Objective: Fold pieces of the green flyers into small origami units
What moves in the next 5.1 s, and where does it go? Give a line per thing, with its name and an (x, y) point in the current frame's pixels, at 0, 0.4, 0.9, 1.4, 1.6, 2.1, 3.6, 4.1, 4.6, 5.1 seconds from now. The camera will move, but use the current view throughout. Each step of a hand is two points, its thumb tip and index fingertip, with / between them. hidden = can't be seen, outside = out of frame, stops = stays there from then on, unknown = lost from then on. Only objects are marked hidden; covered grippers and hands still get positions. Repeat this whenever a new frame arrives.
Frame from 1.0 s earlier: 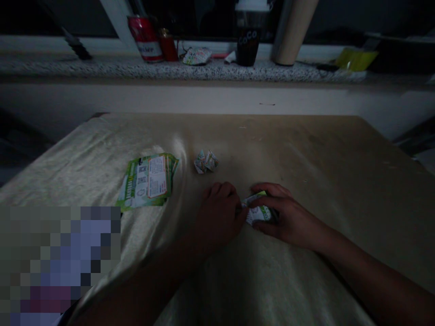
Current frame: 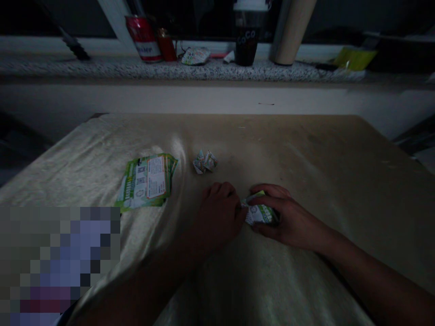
left hand: (245, 209)/(238, 211) (245, 208)/(239, 210) (246, 209)/(239, 211) (248, 211)/(238, 211) (248, 212)/(238, 211) (246, 212)/(236, 210) (238, 211)/(237, 213) (240, 214)/(239, 216) (252, 226)/(241, 216) (247, 223)/(239, 214)
right hand: (257, 225)/(248, 208) (256, 226)/(247, 212) (268, 215)/(247, 210) (267, 214)/(246, 211) (267, 214)/(246, 211) (259, 217)/(247, 212) stops

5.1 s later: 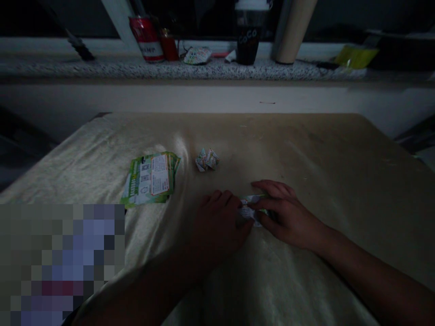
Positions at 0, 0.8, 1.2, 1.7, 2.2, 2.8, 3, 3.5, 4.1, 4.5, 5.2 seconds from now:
left hand: (248, 220)/(240, 210) (242, 215)/(239, 206) (233, 208)/(232, 203) (229, 201)/(229, 199) (248, 217)/(239, 206) (247, 215)/(240, 207) (243, 211)/(239, 207) (231, 201)/(232, 202) (243, 211)/(246, 213) (248, 222)/(250, 211) (249, 218)/(250, 209)
right hand: (261, 215)/(248, 209) (255, 222)/(248, 209) (256, 221)/(248, 208) (256, 221)/(248, 208) (263, 210)/(249, 205) (263, 214)/(248, 209) (262, 214)/(248, 209) (263, 214)/(248, 209) (264, 214)/(249, 210) (264, 214)/(249, 210) (262, 209)/(250, 197)

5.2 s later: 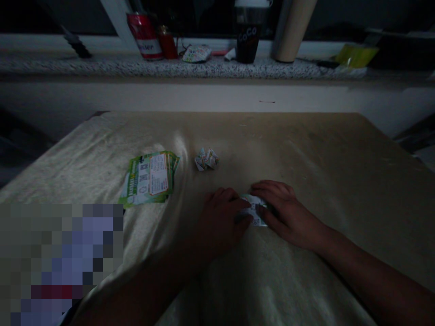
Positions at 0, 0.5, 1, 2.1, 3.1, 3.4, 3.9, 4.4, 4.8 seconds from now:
folded green and white flyer piece: (255, 210) (256, 207) (257, 206) (260, 214) (255, 196) (260, 194) (258, 192) (255, 191) (254, 191)
left hand: (249, 217)/(250, 209) (248, 207)/(249, 208) (248, 209)/(246, 196) (237, 211)/(254, 202) (249, 211)/(251, 217) (245, 204)/(246, 213) (249, 200)/(243, 208) (246, 198)/(240, 206) (247, 198)/(239, 206)
right hand: (262, 209)/(250, 196) (263, 205)/(255, 192) (266, 206)/(267, 190) (269, 209)/(266, 204) (269, 214)/(271, 211) (273, 207)/(275, 213) (270, 204)/(275, 211) (271, 198)/(273, 209) (270, 198)/(273, 209)

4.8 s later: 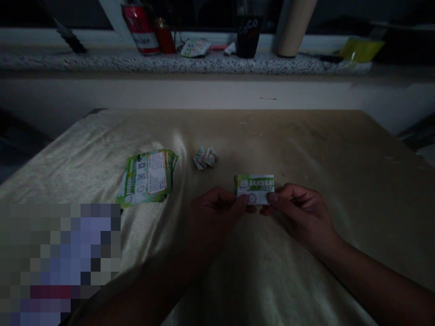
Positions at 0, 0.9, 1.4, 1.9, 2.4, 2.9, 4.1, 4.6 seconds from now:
folded green and white flyer piece: (255, 190) (252, 188) (253, 188) (242, 197) (242, 195) (246, 192) (250, 189) (251, 186)
left hand: (248, 197)/(239, 205) (244, 194)/(236, 204) (248, 197)/(234, 199) (258, 209)/(232, 176) (257, 208)/(230, 173) (253, 205)/(230, 174) (244, 201)/(225, 174) (246, 201)/(230, 172)
right hand: (271, 197)/(275, 209) (269, 196)/(268, 212) (271, 195)/(271, 213) (260, 208)/(262, 220) (259, 206)/(260, 219) (263, 202)/(264, 215) (267, 195)/(269, 209) (268, 194)/(269, 207)

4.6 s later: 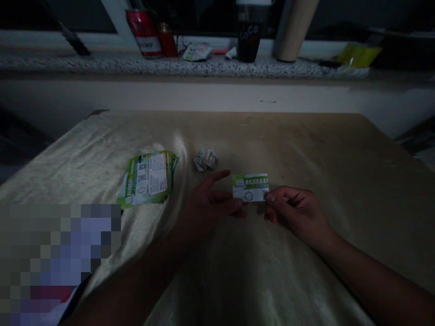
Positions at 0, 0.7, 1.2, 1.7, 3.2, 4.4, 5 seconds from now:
folded green and white flyer piece: (251, 188) (248, 194) (253, 201) (256, 203) (256, 204) (252, 212) (252, 232)
left hand: (246, 203)/(230, 174) (244, 205)/(237, 181) (248, 206)/(234, 174) (249, 205)/(250, 202) (256, 230)/(248, 204) (258, 230)/(250, 198) (250, 228)/(265, 227)
right hand: (267, 196)/(269, 209) (263, 205)/(264, 215) (262, 209)/(268, 222) (261, 212)/(269, 222) (270, 221)/(270, 228) (264, 226)/(266, 230) (268, 229)/(260, 226)

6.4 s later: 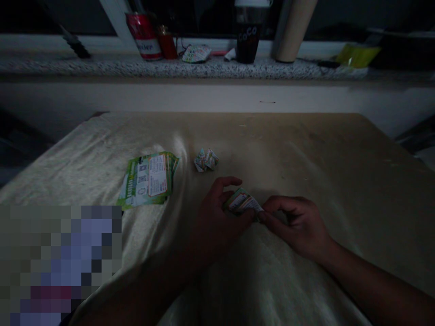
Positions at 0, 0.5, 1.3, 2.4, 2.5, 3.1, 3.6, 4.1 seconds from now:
folded green and white flyer piece: (243, 204) (246, 202) (250, 203) (258, 199) (257, 198) (255, 198) (252, 201) (251, 205)
left hand: (253, 211)/(239, 186) (255, 209)/(237, 188) (253, 209)/(239, 191) (252, 211)/(240, 182) (251, 211)/(240, 185) (248, 209)/(245, 199) (235, 228)/(254, 206) (234, 224)/(249, 229)
right hand: (259, 214)/(263, 223) (263, 209)/(265, 219) (259, 210)/(262, 218) (263, 207)/(264, 214) (263, 207)/(262, 201) (267, 203)/(265, 194) (265, 204)/(258, 201) (260, 210)/(252, 208)

